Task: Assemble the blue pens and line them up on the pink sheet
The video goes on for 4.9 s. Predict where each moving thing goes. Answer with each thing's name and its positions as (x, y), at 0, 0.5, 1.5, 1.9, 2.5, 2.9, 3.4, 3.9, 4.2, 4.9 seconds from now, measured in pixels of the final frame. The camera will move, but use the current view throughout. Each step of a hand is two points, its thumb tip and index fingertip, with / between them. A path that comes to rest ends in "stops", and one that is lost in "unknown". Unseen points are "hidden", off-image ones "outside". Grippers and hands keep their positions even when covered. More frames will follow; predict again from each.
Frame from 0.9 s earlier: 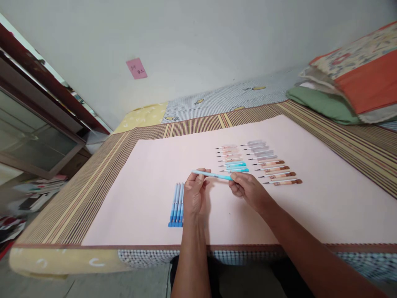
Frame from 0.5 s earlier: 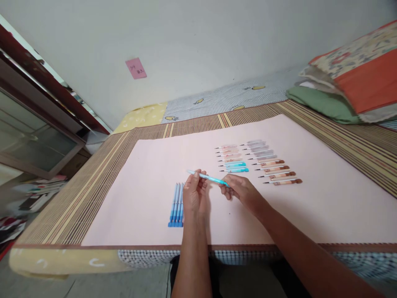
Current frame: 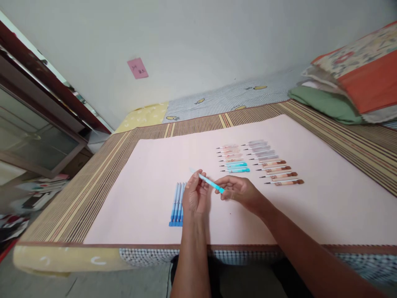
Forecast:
light blue pen with turquoise end: (208, 181) (205, 185) (201, 186) (200, 187) (201, 186) (201, 187) (206, 198) (206, 202) stops
left hand: (198, 172)/(200, 172) (197, 173)/(200, 170) (199, 174)/(199, 170) (196, 175)/(196, 173) (197, 176)/(198, 173) (198, 176)/(199, 173) (177, 176)/(178, 173) (177, 177)/(177, 175) (178, 177)/(179, 175) (182, 176)/(182, 175)
right hand: (221, 194)/(215, 185) (217, 207)/(215, 193) (215, 207)/(216, 198) (211, 209)/(210, 210) (211, 208)/(208, 209) (210, 209)/(207, 211) (211, 220)/(209, 222) (210, 224)/(209, 224) (209, 227)/(208, 226) (206, 228)/(209, 226)

